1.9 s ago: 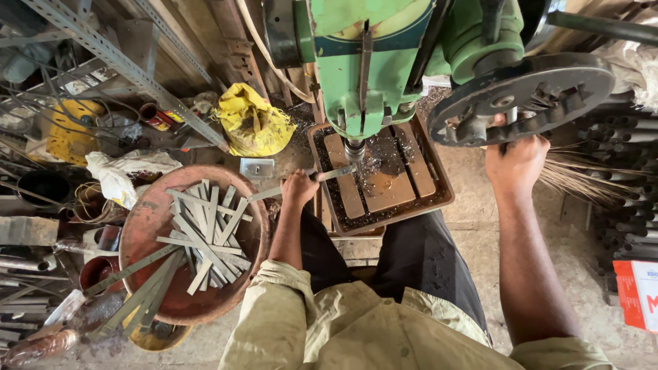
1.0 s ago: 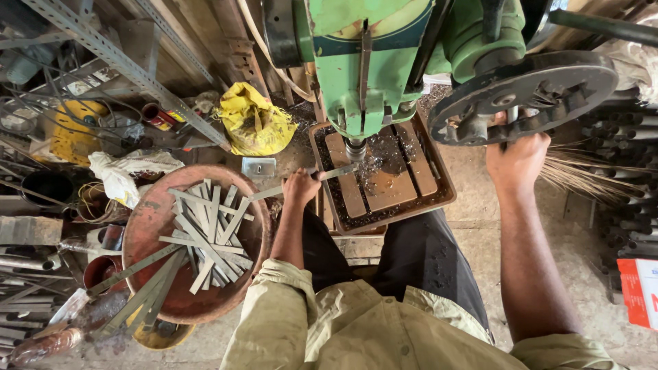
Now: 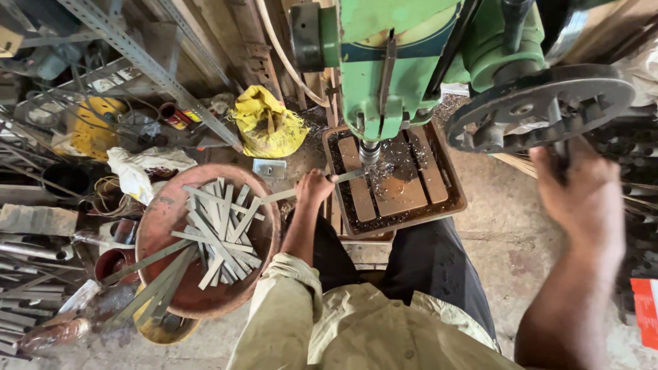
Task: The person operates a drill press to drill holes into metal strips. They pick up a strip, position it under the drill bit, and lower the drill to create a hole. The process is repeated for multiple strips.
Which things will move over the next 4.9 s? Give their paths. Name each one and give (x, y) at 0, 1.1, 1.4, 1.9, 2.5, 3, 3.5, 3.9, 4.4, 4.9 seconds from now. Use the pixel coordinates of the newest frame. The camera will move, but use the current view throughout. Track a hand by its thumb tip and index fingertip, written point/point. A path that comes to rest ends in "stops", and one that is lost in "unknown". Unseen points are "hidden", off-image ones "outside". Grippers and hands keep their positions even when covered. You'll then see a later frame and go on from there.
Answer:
flat grey metal strip: hidden hidden hidden hidden (269, 195) (326, 200) (320, 196) (322, 193) stops
drill press feed lever with black grips: (559, 149) (547, 143) (545, 149) (544, 142) (547, 141) (549, 149) (552, 151) (558, 149) (546, 151) (540, 154)
left hand: (334, 177)/(322, 183) (226, 237)/(205, 240) (213, 242)/(198, 245) (227, 242)/(211, 257) (272, 205)/(263, 199) (333, 196)/(323, 204) (334, 193)/(331, 183) (336, 191)/(335, 181) stops
right hand: (538, 150)/(549, 151) (525, 151)/(538, 156) (522, 154)/(535, 146) (518, 148)/(532, 140) (523, 149)/(542, 139) (529, 155)/(544, 141) (535, 155)/(549, 158) (539, 157)/(553, 163) (531, 149)/(539, 151) (528, 140)/(533, 141)

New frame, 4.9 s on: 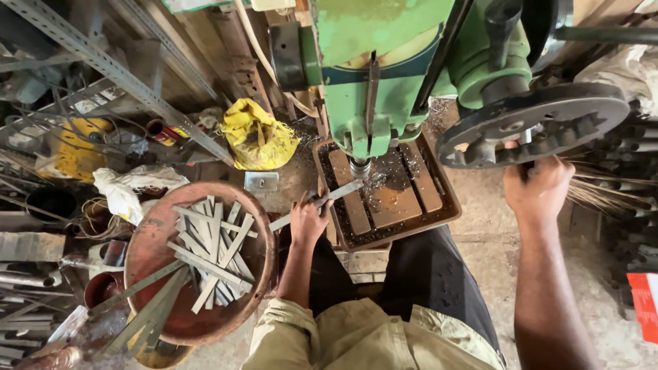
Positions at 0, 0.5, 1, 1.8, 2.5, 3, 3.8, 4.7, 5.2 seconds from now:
flat grey metal strip: (316, 205) (315, 203) (317, 204) (318, 201) (316, 200) (316, 199) (255, 183) (313, 195) (312, 196)
drill press feed lever with black grips: (526, 159) (520, 156) (520, 157) (520, 153) (518, 149) (519, 147) (536, 148) (532, 148) (529, 153)
left hand: (330, 201)/(327, 189) (329, 200)/(319, 192) (330, 199)/(322, 196) (325, 196)/(322, 193) (327, 194)/(311, 193) (328, 192)/(314, 194) (261, 180)/(256, 180) (315, 195)/(308, 191) (315, 194)/(303, 191)
right hand: (513, 146)/(518, 147) (506, 142)/(515, 147) (506, 140)/(514, 138) (507, 133)/(516, 133) (508, 132)/(513, 132) (506, 130)/(512, 128) (515, 154)/(533, 140) (511, 153)/(512, 159) (513, 155)/(511, 154)

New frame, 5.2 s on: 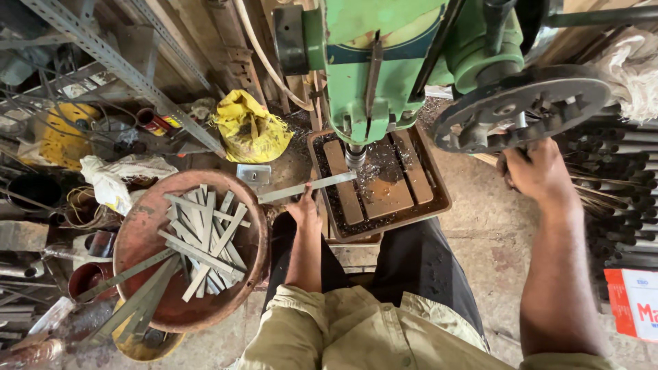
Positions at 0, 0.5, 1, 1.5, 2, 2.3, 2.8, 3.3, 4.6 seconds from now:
drill press feed lever with black grips: (522, 144) (528, 144) (519, 141) (515, 143) (512, 144) (511, 143) (509, 141) (508, 143) (518, 141)
left hand: (309, 184)/(297, 181) (311, 185)/(298, 182) (312, 186)/(301, 183) (312, 176)/(306, 176) (322, 179)/(316, 180) (321, 178)/(310, 187) (322, 176)/(303, 180) (321, 179)/(306, 177) (321, 177)/(309, 183)
right hand: (507, 146)/(505, 145) (513, 147)/(509, 154) (502, 131)/(510, 128) (494, 130)/(505, 122) (494, 131)/(506, 124) (493, 128)/(506, 120) (493, 125)/(503, 119) (493, 123)/(503, 121) (508, 136)/(513, 135)

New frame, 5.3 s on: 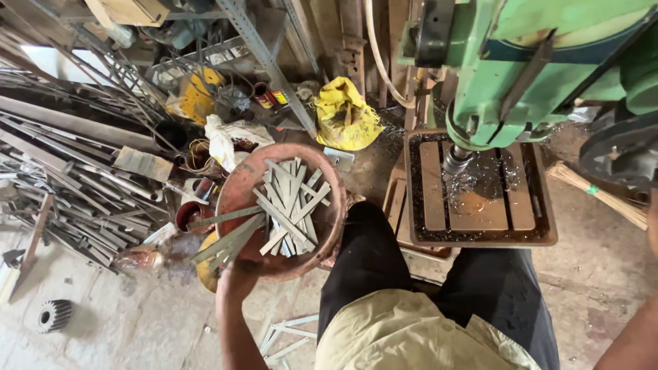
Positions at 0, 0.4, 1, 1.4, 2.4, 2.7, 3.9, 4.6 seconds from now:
flat grey metal strip: hidden hidden (278, 214) (375, 195) (383, 197) stops
drill press feed lever with black grips: outside outside outside (656, 191) outside outside outside outside
left hand: (268, 262)/(262, 260) (283, 223)/(268, 226) (278, 221)/(271, 215) (373, 201)/(368, 186) (381, 197)/(395, 191) (382, 199)/(391, 195) stops
right hand: (626, 192)/(633, 195) (633, 190)/(641, 194) (636, 186)/(649, 190) (636, 189)/(651, 193) outside outside outside (650, 196)/(648, 210)

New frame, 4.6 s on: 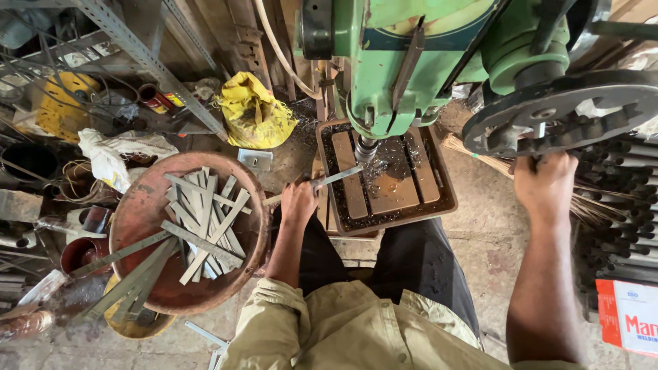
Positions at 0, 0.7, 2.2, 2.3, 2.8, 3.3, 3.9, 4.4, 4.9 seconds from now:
drill press feed lever with black grips: (538, 149) (532, 150) (530, 160) (530, 159) (529, 161) (537, 158) (528, 158) (522, 152) (521, 150)
left hand: (313, 191)/(313, 185) (312, 190)/(317, 182) (330, 182)/(322, 182) stops
right hand: (524, 150)/(524, 163) (525, 145)/(523, 150) (522, 139)/(529, 141) (523, 140)/(529, 141) (523, 141)/(530, 137) (524, 148)/(530, 142) (523, 138)/(529, 135) (517, 137)/(523, 135) (511, 141)/(520, 142)

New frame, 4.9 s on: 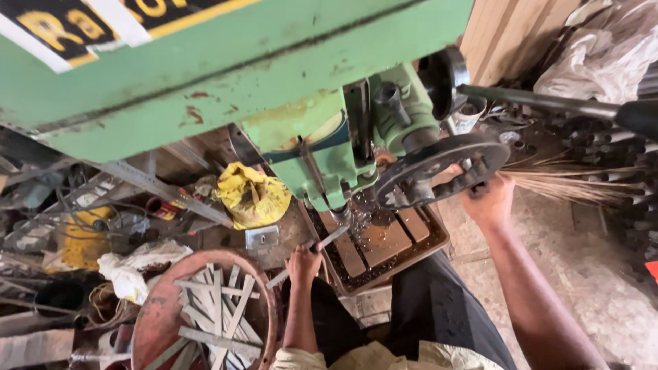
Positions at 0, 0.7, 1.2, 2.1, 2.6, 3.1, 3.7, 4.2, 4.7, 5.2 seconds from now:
flat grey metal strip: (308, 255) (307, 259) (307, 257) (272, 259) (297, 246) (303, 248) stops
drill press feed lever with black grips: (472, 180) (468, 182) (490, 188) (501, 190) (493, 186) (492, 193) (490, 194) (484, 192) (492, 195) (485, 195)
left hand: (321, 243)/(305, 250) (318, 248)/(308, 258) (319, 246)/(306, 251) (273, 260)/(263, 258) (298, 249)/(285, 249) (304, 251)/(289, 248) (287, 262)/(288, 256) (305, 250)/(289, 249) (295, 256)/(280, 259) (315, 244)/(306, 247)
right hand: (460, 174)/(469, 174) (459, 170)/(467, 164) (478, 185)/(472, 176) (481, 186)/(476, 167) (479, 190)/(477, 188) (480, 191)/(471, 179) (475, 189)/(467, 179) (471, 182)/(470, 194) (472, 184)/(477, 194) (478, 186)/(475, 183)

